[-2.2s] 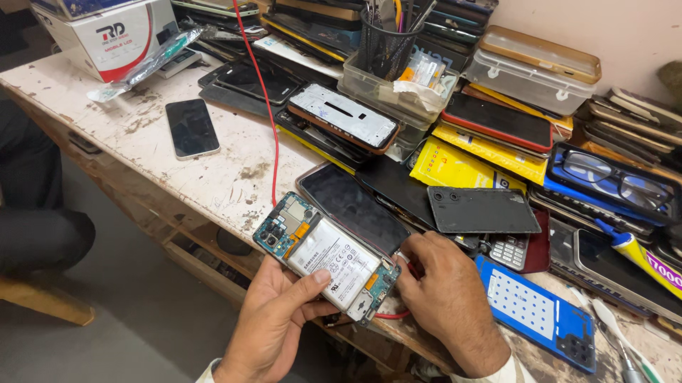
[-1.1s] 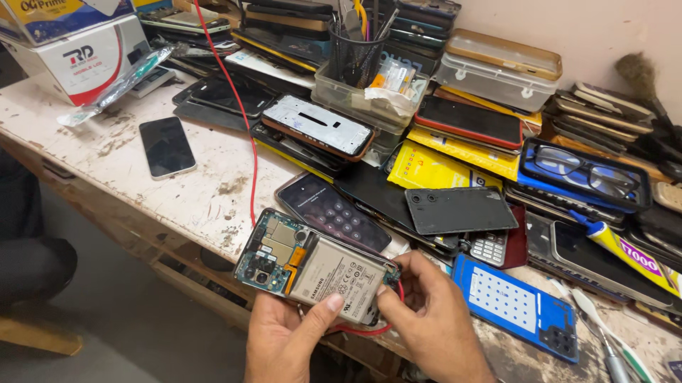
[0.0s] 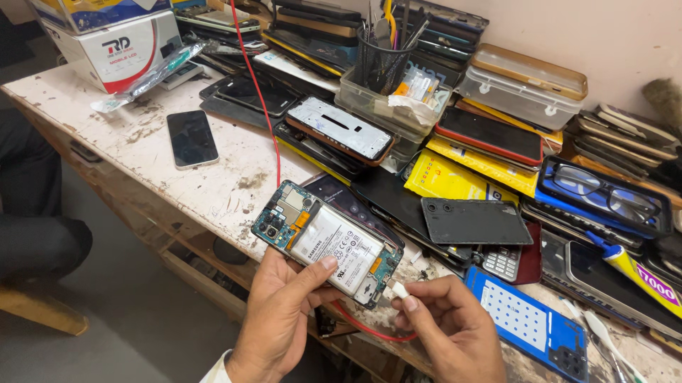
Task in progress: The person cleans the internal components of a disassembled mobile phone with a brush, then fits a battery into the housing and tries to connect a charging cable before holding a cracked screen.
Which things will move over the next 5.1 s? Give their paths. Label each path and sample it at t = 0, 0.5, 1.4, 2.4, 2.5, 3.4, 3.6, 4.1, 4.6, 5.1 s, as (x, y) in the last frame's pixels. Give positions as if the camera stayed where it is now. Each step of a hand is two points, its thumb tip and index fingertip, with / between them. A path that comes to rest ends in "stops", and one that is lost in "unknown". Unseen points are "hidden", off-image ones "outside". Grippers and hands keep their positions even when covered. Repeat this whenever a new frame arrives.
opened Samsung phone with cracked screen: (327, 244) (327, 244) (325, 248) (338, 264) (338, 264) (322, 271) (325, 268) (312, 269) (324, 255) (356, 231)
left hand: (328, 257)/(319, 231) (331, 262)/(320, 229) (333, 266)/(317, 230) (306, 247)/(331, 252) (305, 247)/(330, 251) (298, 243)/(303, 223) (305, 246)/(318, 230) (311, 272)/(313, 248) (292, 255)/(313, 235) (341, 249)/(318, 219)
right hand: (410, 302)/(407, 291) (407, 302)/(405, 291) (406, 306)/(418, 278) (363, 326)/(385, 270) (362, 326)/(384, 270) (350, 329)/(365, 278) (360, 328)/(374, 273) (351, 335)/(357, 286) (387, 308)/(371, 274) (394, 277)/(402, 246)

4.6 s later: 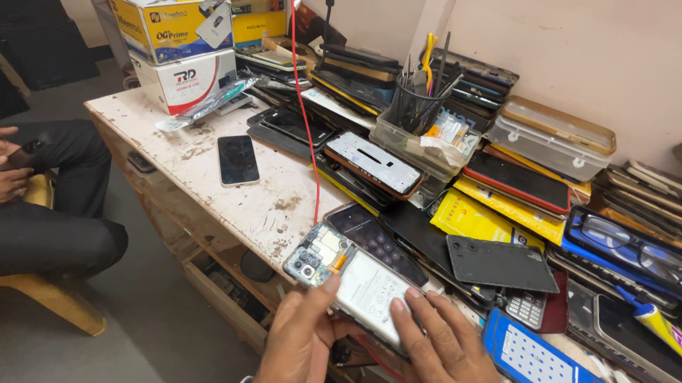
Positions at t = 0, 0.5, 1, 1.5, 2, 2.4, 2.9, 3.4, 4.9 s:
opened Samsung phone with cracked screen: (356, 283) (386, 263) (382, 253) (398, 262) (498, 346) (523, 371) (523, 362) (520, 363) (512, 363)
left hand: (329, 280)/(347, 263) (373, 279)/(352, 249) (375, 281)/(377, 256) (392, 292)/(394, 261) (480, 365)/(501, 347) (508, 382)/(532, 368) (505, 378)/(531, 365) (502, 377)/(528, 364) (504, 373)/(519, 351)
right hand: (411, 342)/(399, 306) (419, 312)/(428, 282) (420, 306)/(419, 276) (468, 340)/(457, 318) (531, 377)/(521, 339) outside/(541, 364) outside/(539, 352) outside/(531, 347) outside/(532, 350)

